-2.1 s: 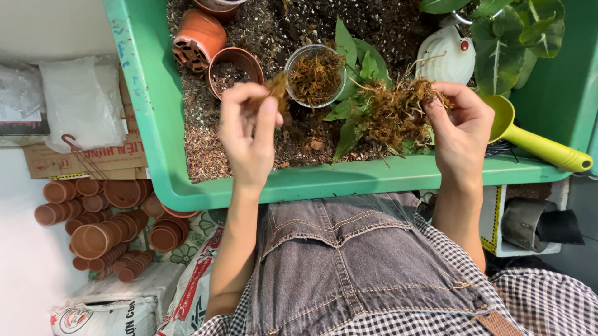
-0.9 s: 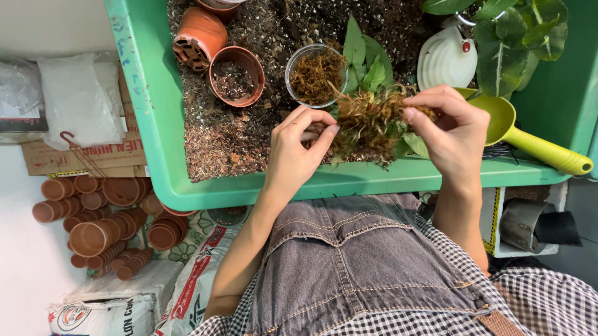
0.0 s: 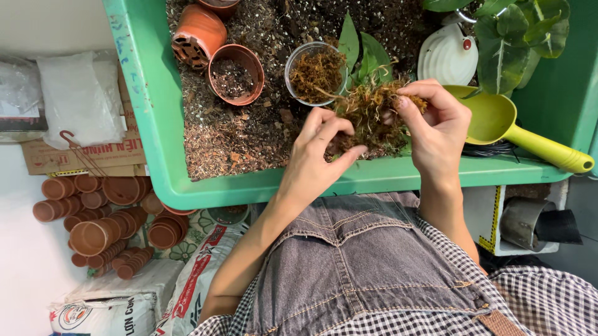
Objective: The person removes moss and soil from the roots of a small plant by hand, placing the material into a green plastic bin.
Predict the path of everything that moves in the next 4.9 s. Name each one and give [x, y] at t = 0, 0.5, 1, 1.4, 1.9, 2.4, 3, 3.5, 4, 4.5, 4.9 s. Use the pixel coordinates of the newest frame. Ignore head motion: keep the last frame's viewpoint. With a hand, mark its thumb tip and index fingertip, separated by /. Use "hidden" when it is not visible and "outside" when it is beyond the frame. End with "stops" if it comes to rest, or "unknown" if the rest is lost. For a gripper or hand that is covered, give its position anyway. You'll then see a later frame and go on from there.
small leafy plant with mossy roots: [374, 112] [382, 110] [394, 100] [393, 104] [383, 99] [376, 102] [373, 105] [373, 104] [371, 105] stops
left hand: [367, 153]/[348, 130] [347, 157]/[352, 143] [328, 140]/[333, 134] [343, 98]/[336, 87] [353, 128]/[352, 122] [350, 127]/[352, 117] [355, 137]/[354, 113] [352, 135]/[351, 115] [347, 133]/[346, 113] [343, 133]/[339, 113] [345, 137]/[342, 119]
right hand: [400, 101]/[403, 92] [416, 85]/[418, 77] [434, 76]/[439, 68] [427, 81]/[431, 73] [420, 96]/[433, 80] [368, 139]/[373, 125] [378, 133]/[385, 127] [373, 142]/[377, 130] [397, 140]/[405, 136] [414, 132]/[417, 123] [364, 148]/[367, 128]

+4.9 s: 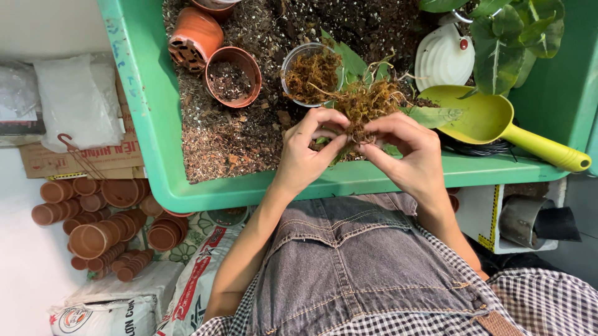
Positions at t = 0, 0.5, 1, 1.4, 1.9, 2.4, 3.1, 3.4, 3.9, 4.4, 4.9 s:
small leafy plant with mossy roots: [366, 106] [365, 108] [367, 107] [367, 108] [361, 109] [362, 107] [361, 118] [360, 123] [353, 113] [349, 112] [358, 109]
left hand: [344, 137]/[341, 119] [340, 130]/[336, 116] [351, 139]/[345, 122] [351, 132]/[343, 124] [335, 131]/[335, 123] [341, 132]/[337, 125] [331, 136]/[329, 129] [329, 144]/[328, 136] [316, 128]/[313, 121] [312, 154]/[310, 109] [345, 136]/[332, 100]
right hand: [363, 149]/[366, 128] [383, 139]/[386, 129] [366, 145]/[372, 129] [385, 143]/[391, 131] [419, 113]/[424, 100] [361, 151]/[363, 138] [358, 43]/[360, 30] [337, 62]/[332, 43] [371, 146]/[374, 137] [356, 143]/[357, 135] [379, 130]/[381, 123]

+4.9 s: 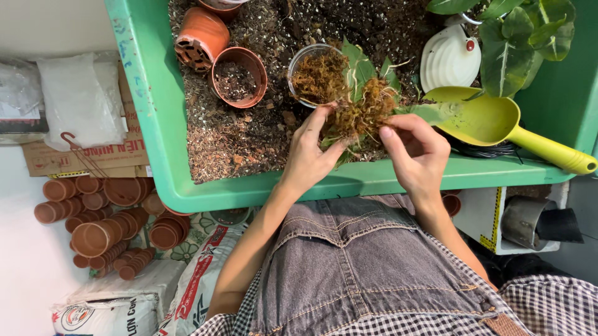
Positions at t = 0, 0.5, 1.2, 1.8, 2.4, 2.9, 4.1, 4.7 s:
small leafy plant with mossy roots: [362, 110] [353, 100] [341, 98] [346, 100] [337, 95] [343, 97] [357, 101] [347, 102]
left hand: [349, 137]/[336, 101] [347, 128]/[330, 106] [331, 119]/[317, 101] [342, 130]/[330, 111] [324, 120]/[305, 97] [334, 125]/[319, 102] [338, 135]/[336, 115] [329, 124]/[330, 115]
right hand: [383, 132]/[385, 124] [394, 129]/[398, 119] [373, 173]/[366, 162] [359, 137]/[360, 116] [423, 115]/[418, 111] [354, 139]/[352, 120] [358, 134]/[363, 114] [369, 133]/[375, 121]

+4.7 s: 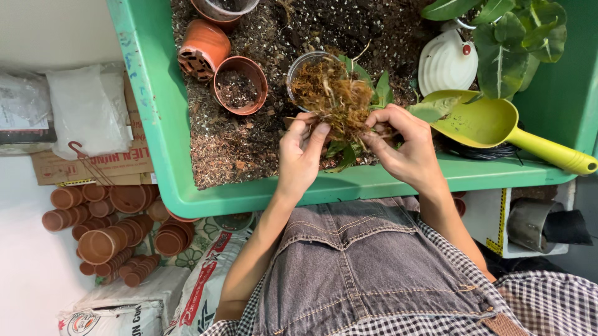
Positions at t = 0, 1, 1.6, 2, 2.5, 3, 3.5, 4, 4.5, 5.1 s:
small leafy plant with mossy roots: [344, 105] [331, 102] [344, 104] [347, 107] [349, 106] [346, 104] [355, 104] [375, 100] [363, 101] [340, 97]
left hand: [326, 127]/[328, 119] [301, 112]/[303, 112] [326, 125]/[319, 115] [323, 122]/[319, 117] [318, 121]/[314, 113] [337, 129]/[324, 118] [320, 125]/[314, 118] [284, 90]/[275, 82] [353, 115]/[361, 100] [316, 101]/[311, 93]
right hand: [366, 136]/[371, 124] [417, 121]/[418, 114] [356, 128]/[361, 117] [363, 126]/[369, 121] [367, 120]/[372, 118] [355, 124]/[368, 117] [369, 114]/[377, 114] [389, 101]/[395, 99] [366, 115]/[375, 108] [388, 111]/[392, 107]

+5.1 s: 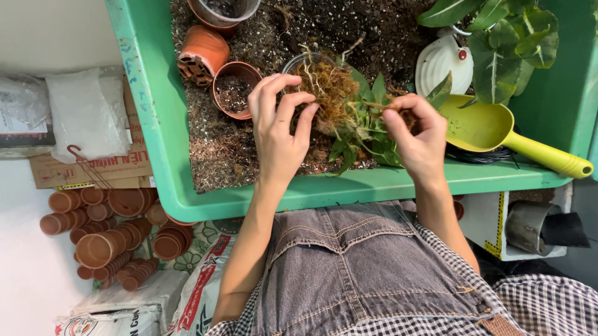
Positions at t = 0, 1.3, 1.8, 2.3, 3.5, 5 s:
small leafy plant with mossy roots: [338, 101] [358, 120] [347, 125] [338, 130] stops
left hand: [315, 104]/[310, 97] [292, 116]/[284, 113] [319, 107]/[313, 95] [324, 129]/[320, 121] [321, 142]/[315, 113] [308, 122]/[308, 113]
right hand: [387, 114]/[390, 110] [371, 119]/[375, 113] [362, 130]/[368, 121] [395, 119]/[395, 114] [349, 115]/[352, 119] [410, 82]/[409, 80]

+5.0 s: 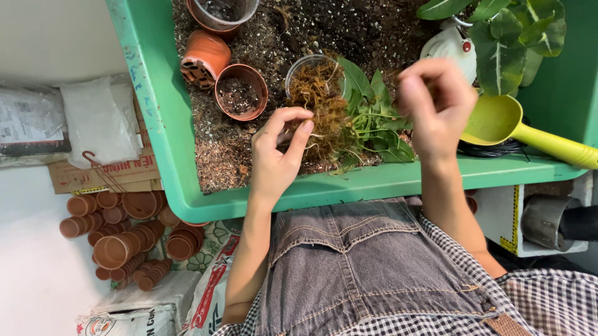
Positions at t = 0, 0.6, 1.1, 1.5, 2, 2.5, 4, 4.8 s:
small leafy plant with mossy roots: [336, 126] [326, 143] [327, 146] [324, 143] [323, 144] [324, 144] [320, 148] [315, 149]
left hand: [307, 122]/[307, 113] [286, 144]/[284, 138] [292, 140]/[288, 133] [281, 135]/[279, 129] [280, 132]/[279, 127] [278, 133]/[275, 125] [287, 139]/[278, 125] [280, 140]/[273, 126]
right hand: [408, 77]/[407, 75] [345, 88]/[341, 74] [354, 110]/[351, 100] [348, 96]/[345, 64] [345, 111]/[342, 101] [366, 61]/[364, 50] [336, 83]/[326, 74] [328, 98]/[324, 95]

